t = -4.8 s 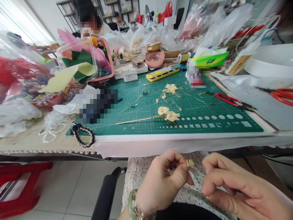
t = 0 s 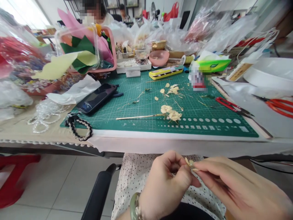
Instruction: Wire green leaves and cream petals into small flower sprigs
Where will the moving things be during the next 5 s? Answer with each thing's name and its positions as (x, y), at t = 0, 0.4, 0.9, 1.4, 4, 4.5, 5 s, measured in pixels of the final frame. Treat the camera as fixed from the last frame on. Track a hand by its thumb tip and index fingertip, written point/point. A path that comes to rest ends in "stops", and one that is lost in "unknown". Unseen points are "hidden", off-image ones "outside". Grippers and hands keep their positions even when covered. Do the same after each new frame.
cream petal flower sprig: (190, 164) (189, 162) (191, 162) (191, 162) (201, 169) (199, 171) (198, 173)
left hand: (195, 166)/(189, 172) (190, 167)/(190, 173) (191, 164)/(189, 172) (190, 168)/(190, 174) (200, 173)/(200, 181) (185, 171)/(197, 179) (203, 177)/(188, 179)

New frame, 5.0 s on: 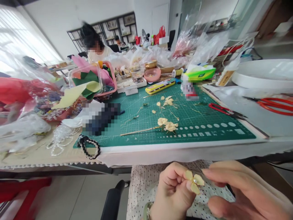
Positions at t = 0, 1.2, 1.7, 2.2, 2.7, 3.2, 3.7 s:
cream petal flower sprig: (194, 181) (184, 167) (190, 171) (188, 171) (201, 187) (206, 193) (201, 188)
left hand: (196, 183)/(188, 188) (179, 171)/(181, 180) (181, 174)/(184, 185) (190, 171)/(184, 178) (218, 195)/(195, 192) (217, 195)/(201, 197) (206, 188)/(193, 192)

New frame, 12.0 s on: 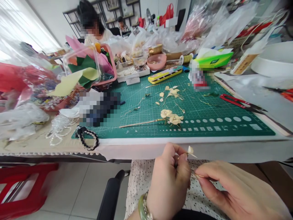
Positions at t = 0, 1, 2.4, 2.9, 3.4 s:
cream petal flower sprig: (191, 152) (196, 159) (212, 176) (192, 159) (201, 182)
left hand: (187, 156)/(187, 161) (194, 157)/(193, 165) (212, 180)/(201, 184) (182, 165)/(184, 173) (186, 178)/(197, 189)
right hand: (203, 172)/(197, 181) (207, 163)/(197, 158) unknown

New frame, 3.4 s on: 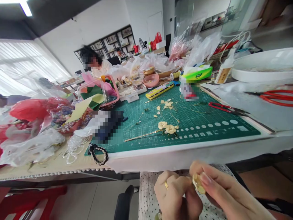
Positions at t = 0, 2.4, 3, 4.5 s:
cream petal flower sprig: (198, 183) hidden (178, 159) (186, 164)
cream petal on wire: hidden (177, 76) hidden (203, 184)

